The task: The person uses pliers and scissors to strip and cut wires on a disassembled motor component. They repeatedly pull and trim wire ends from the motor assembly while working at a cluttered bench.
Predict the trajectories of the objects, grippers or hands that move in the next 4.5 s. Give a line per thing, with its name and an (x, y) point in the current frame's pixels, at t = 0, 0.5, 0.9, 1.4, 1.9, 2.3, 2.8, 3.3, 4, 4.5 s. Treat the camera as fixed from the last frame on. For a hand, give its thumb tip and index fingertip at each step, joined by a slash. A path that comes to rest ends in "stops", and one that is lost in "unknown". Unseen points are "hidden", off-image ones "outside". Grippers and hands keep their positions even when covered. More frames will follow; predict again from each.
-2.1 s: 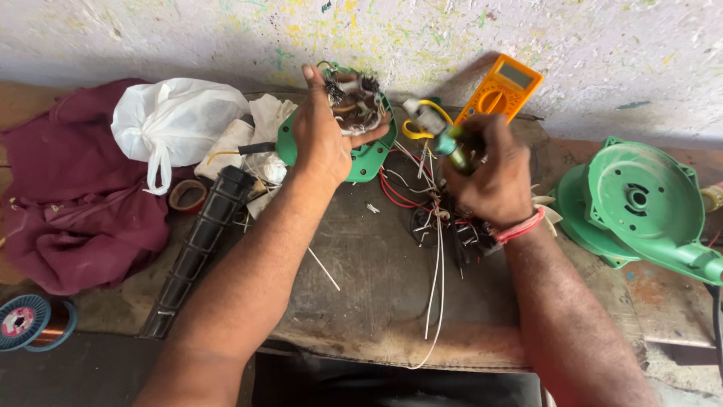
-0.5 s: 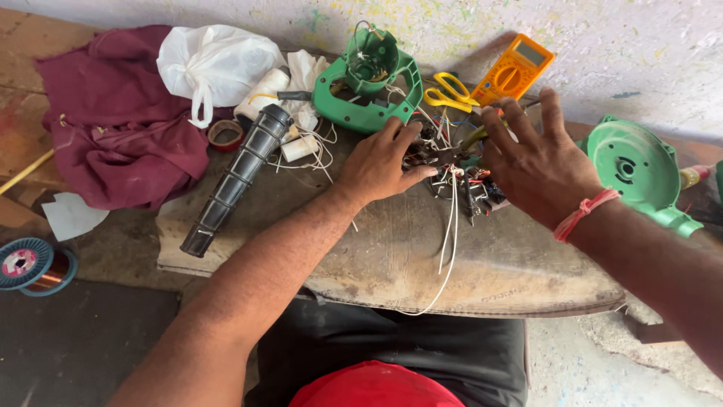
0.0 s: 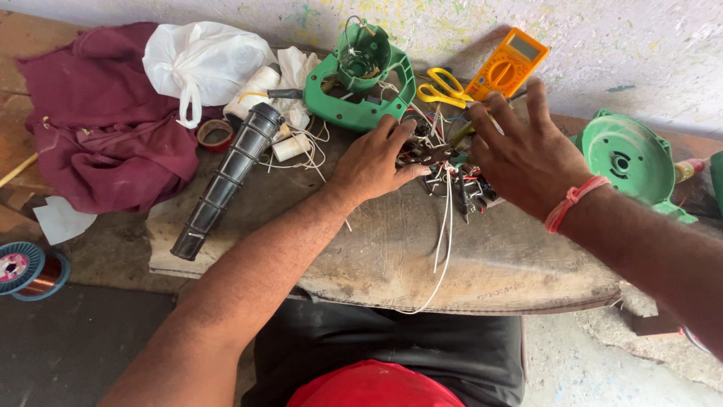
green-handled pliers: (456, 141) (455, 143) (449, 149) (446, 148) (452, 149) (451, 148) (451, 149) (450, 153) (453, 154) (460, 159)
right hand: (493, 162)/(483, 137) (484, 147)/(480, 124) (471, 141)/(470, 118) (489, 161)/(485, 140) (480, 155)/(478, 130) (478, 156)/(476, 125) (480, 163)/(484, 133) (477, 164)/(486, 137) (491, 160)/(501, 148) (460, 175)/(480, 192)

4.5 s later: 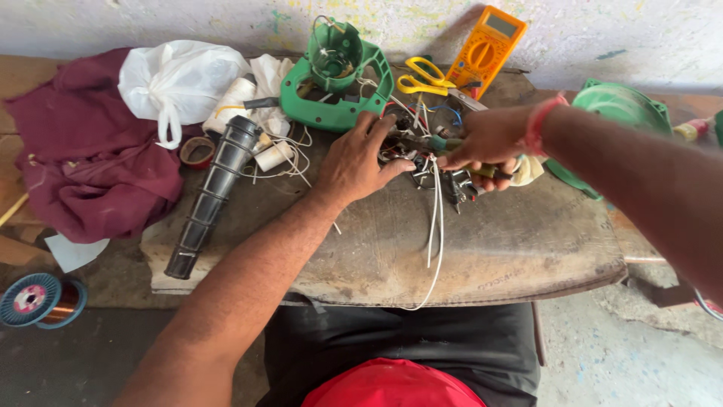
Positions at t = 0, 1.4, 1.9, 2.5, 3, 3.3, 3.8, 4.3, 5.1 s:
green-handled pliers: (441, 145) (408, 132) (406, 129) (417, 126) (456, 133) (450, 133) (444, 131) (445, 134) (445, 153)
left hand: (412, 168)/(390, 115) (402, 158)/(398, 150) (399, 153)/(394, 147) (403, 163)/(397, 140) (413, 168)/(392, 153) (414, 167)/(395, 150) (409, 164)/(398, 148) (405, 167)/(395, 149) (405, 162)/(389, 146)
right hand: (442, 162)/(466, 176) (408, 162)/(418, 135) (405, 161)/(416, 136) (417, 150)/(427, 124) (490, 155)/(471, 124) (491, 156)/(464, 124) (480, 148)/(471, 128) (477, 142)/(483, 125) (452, 184)/(468, 182)

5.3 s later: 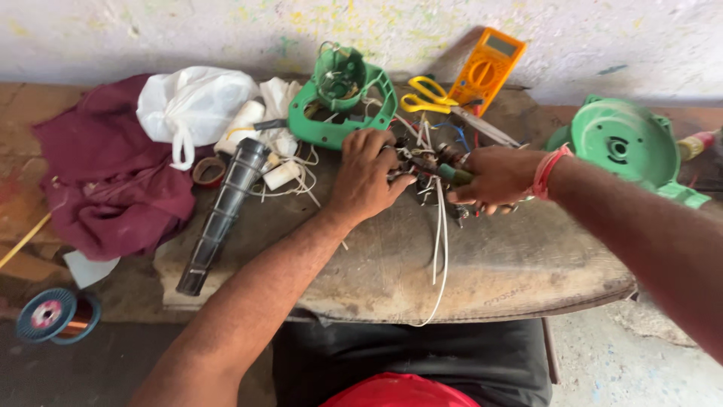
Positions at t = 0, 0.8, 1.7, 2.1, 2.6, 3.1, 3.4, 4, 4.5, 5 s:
green-handled pliers: (447, 172) (451, 196) (450, 200) (451, 200) (457, 196) (450, 142) (438, 142) (428, 148) (431, 152) (430, 154)
left hand: (410, 183)/(393, 169) (403, 184)/(404, 165) (405, 176)/(400, 169) (404, 174)/(400, 167) (407, 180)/(401, 131) (413, 182)/(416, 150) (413, 182)/(411, 154) stops
right hand: (449, 198)/(469, 199) (463, 208)/(457, 226) (459, 211)/(460, 225) (460, 211)/(459, 225) (468, 220)/(464, 229) (503, 152)/(459, 134) (468, 144)/(452, 118) (463, 153)/(445, 126) (459, 144)/(447, 117) (449, 143)/(452, 120)

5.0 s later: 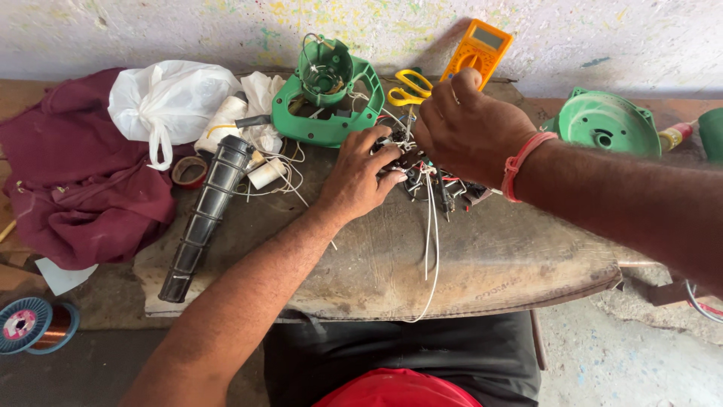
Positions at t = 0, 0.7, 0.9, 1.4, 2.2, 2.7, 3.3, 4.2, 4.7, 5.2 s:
green-handled pliers: (420, 150) (432, 138) (434, 139) (447, 161) (448, 182) (449, 149) (439, 152) (453, 195) (453, 196) (470, 166)
left hand: (403, 179)/(398, 155) (400, 176)/(398, 152) (401, 175)/(397, 151) (403, 179)/(397, 150) (400, 178)/(394, 162) (402, 178)/(396, 163) (402, 178)/(396, 159) (406, 186)/(400, 155) (404, 185)/(395, 115) (398, 166)/(377, 109)
right hand: (440, 139)/(442, 114) (450, 118)/(444, 97) (452, 125)/(453, 101) (475, 180)/(482, 168) (451, 207)/(470, 213) (479, 177)/(467, 141) (467, 162)/(478, 141) (453, 204)/(459, 226) (452, 212)/(458, 229) (460, 192)/(485, 171)

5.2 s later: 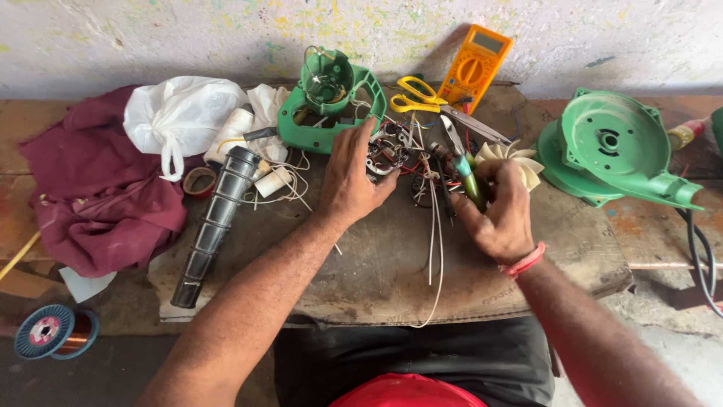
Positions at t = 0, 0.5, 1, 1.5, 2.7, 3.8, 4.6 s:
motor stator with dark windings: (385, 150) (382, 145) (380, 144) (378, 145) (388, 168) (375, 167) (370, 158)
green-handled pliers: (464, 168) (494, 169) (397, 219) (392, 205) (414, 220) (437, 200) (405, 210)
left hand: (395, 171)/(371, 116) (397, 168)/(367, 130) (395, 168)/(364, 134) (397, 170)/(361, 140) (403, 192)/(388, 131) (377, 165)/(377, 145) (372, 150)/(366, 138)
right hand: (455, 195)/(480, 174) (462, 201)/(492, 203) (400, 237)/(382, 242) (424, 225)/(379, 219) (419, 256)/(433, 237) (461, 220)/(458, 211) (436, 224)/(400, 221)

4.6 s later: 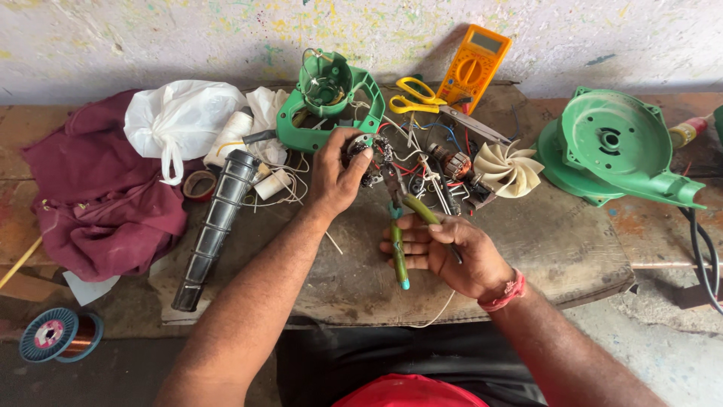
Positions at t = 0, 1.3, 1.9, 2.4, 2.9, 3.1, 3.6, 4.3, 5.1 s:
motor stator with dark windings: (368, 158) (371, 167) (377, 165) (382, 172) (392, 174) (398, 181) stops
green-handled pliers: (404, 211) (412, 212) (459, 179) (471, 179) (460, 188) (455, 193) (451, 195) (451, 197) (473, 196)
left hand: (370, 150)/(364, 138) (367, 147)/(376, 150) (384, 156)/(376, 138) (383, 152)/(380, 150) (405, 184)/(392, 158) (406, 205)/(398, 173) (397, 191)/(390, 186) (392, 188)/(395, 172) (408, 207)/(390, 132)
right hand: (435, 225)/(399, 222) (441, 234)/(437, 216) (464, 214)/(472, 199) (466, 204)/(485, 193) (460, 212)/(477, 196) (458, 218)/(471, 199) (454, 221)/(469, 202) (454, 221)/(469, 200) (453, 228)/(484, 183)

